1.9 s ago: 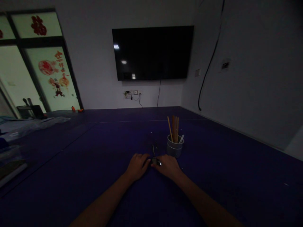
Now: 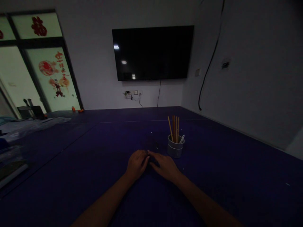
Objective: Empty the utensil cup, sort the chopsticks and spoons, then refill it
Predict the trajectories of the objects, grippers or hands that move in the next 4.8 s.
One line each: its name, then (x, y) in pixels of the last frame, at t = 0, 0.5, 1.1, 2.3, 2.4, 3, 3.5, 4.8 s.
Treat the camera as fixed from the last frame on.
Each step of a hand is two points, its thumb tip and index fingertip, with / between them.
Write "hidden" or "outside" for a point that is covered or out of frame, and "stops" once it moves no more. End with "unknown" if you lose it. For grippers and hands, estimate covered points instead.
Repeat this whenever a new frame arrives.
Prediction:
metal spoon: (151, 158) (154, 159) (164, 150) (186, 138) stops
metal spoon: (160, 160) (160, 160) (160, 160) (160, 160) (160, 160) (160, 160) (161, 159) (148, 161)
left hand: (148, 158)/(149, 155) (150, 161)/(151, 158) (148, 158)/(149, 157) (149, 160)/(149, 161) (149, 160)/(149, 162) (150, 160)/(149, 163) (150, 160)/(148, 163) (148, 160)/(151, 158)
right hand: (152, 164)/(147, 152) (152, 161)/(149, 155) (165, 153)/(161, 152) (183, 138)/(182, 143) (182, 138)/(181, 143) (163, 148)/(164, 148) (159, 160)/(163, 162) (153, 159)/(149, 150)

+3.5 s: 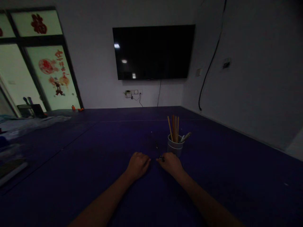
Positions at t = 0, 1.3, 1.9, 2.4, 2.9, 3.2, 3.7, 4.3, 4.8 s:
gray utensil cup: (176, 146) (176, 146) (176, 146) (176, 146) (176, 146) (176, 146) (176, 146) (188, 141) (197, 142)
bunch of wooden chopsticks: (175, 129) (175, 129) (175, 129) (175, 129) (175, 129) (175, 129) (175, 129) (189, 126) (199, 128)
metal spoon: (161, 158) (148, 161) (153, 159) (185, 139) (183, 137) (181, 138) hidden hidden hidden
white soup spoon: (182, 139) (182, 139) (182, 139) hidden hidden hidden hidden (196, 137) (205, 139)
left hand: (150, 160)/(148, 163) (148, 159)/(151, 158) (148, 159)/(150, 156) (148, 158)/(150, 152) (148, 159)/(151, 155) (148, 159)/(151, 156) (149, 160)/(151, 158) (149, 160)/(151, 160) (146, 158)/(147, 162)
right hand: (158, 159)/(163, 162) (153, 158)/(149, 150) (154, 160)/(147, 157) (190, 140)/(183, 139) (180, 139)/(176, 139) (177, 140)/(179, 136) (174, 140)/(199, 134) (179, 141)/(190, 138) (187, 140)/(205, 139)

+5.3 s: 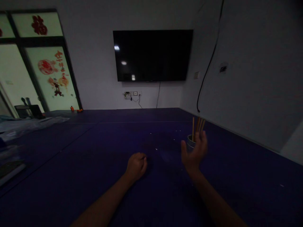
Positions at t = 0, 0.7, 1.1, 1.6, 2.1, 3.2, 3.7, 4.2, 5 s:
gray utensil cup: (193, 144) (193, 144) (193, 144) (193, 144) (193, 144) (193, 144) (193, 144) (193, 144) (181, 142)
bunch of wooden chopsticks: (198, 128) (198, 128) (198, 128) (198, 128) (198, 128) (198, 128) (198, 128) (198, 128) (179, 126)
white soup spoon: (204, 141) (204, 140) (204, 140) (204, 140) (204, 140) (204, 140) (204, 140) (204, 140) (188, 136)
left hand: (145, 160)/(147, 161) (144, 160)/(150, 155) (141, 164)/(147, 164) (143, 164)/(150, 162) (145, 166)/(154, 153) (157, 175)/(149, 175) (154, 170)/(148, 170) (145, 156)/(141, 164) (146, 157)/(143, 163)
right hand: (181, 142)/(194, 136) (154, 158)/(147, 157) (157, 164)/(149, 165) (152, 169)/(151, 173) (153, 165)/(148, 164) (148, 181)/(151, 181) (148, 177)/(149, 175) (167, 147)/(165, 142) (182, 145)/(177, 139)

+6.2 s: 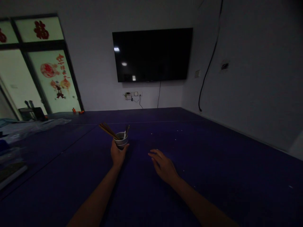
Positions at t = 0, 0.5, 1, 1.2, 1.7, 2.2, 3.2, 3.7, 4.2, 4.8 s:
bunch of wooden chopsticks: (109, 131) (108, 131) (107, 129) (108, 128) (108, 127) (97, 122) (96, 157) (97, 155) (98, 154) (92, 161)
left hand: (128, 144)/(118, 137) (127, 143)/(116, 137) (118, 130)/(107, 127) (116, 126)/(112, 128) (112, 122)/(111, 126) (97, 114)/(95, 117) (107, 146)/(107, 146) unknown
right hand: (154, 160)/(147, 155) (154, 160)/(148, 157) (154, 159)/(148, 156) (155, 159)/(148, 156) (154, 150)/(149, 148) (154, 154)/(149, 152) (152, 156)/(147, 155) stops

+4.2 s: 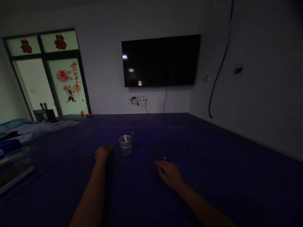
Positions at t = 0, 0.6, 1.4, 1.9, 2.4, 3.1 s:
bunch of wooden chopsticks: (102, 159) (95, 169) stops
pair of metal spoons: (132, 136) (132, 136) (121, 131) (109, 152) (112, 157) (111, 163)
left hand: (111, 152)/(107, 153) (124, 132)/(123, 133) (119, 124)/(119, 125) (113, 140)/(112, 142) (116, 151)/(116, 152) (122, 138)/(122, 139)

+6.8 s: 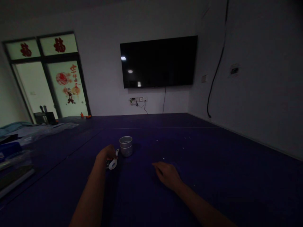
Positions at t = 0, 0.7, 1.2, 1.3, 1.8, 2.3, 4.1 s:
bunch of wooden chopsticks: (94, 170) (94, 170) (94, 170) (94, 170) (94, 170) (94, 170) (102, 158)
left hand: (115, 159)/(115, 156) (121, 139)/(119, 140) (120, 146)/(122, 146) (120, 146)/(122, 146) (123, 139)/(120, 139) (143, 139)/(138, 150) (106, 159)/(102, 162)
right hand: (156, 168)/(150, 166) (157, 163)/(158, 167) (157, 163)/(158, 169) (157, 163)/(158, 169) (162, 157)/(166, 167) (167, 153)/(170, 165) (168, 161)/(173, 173)

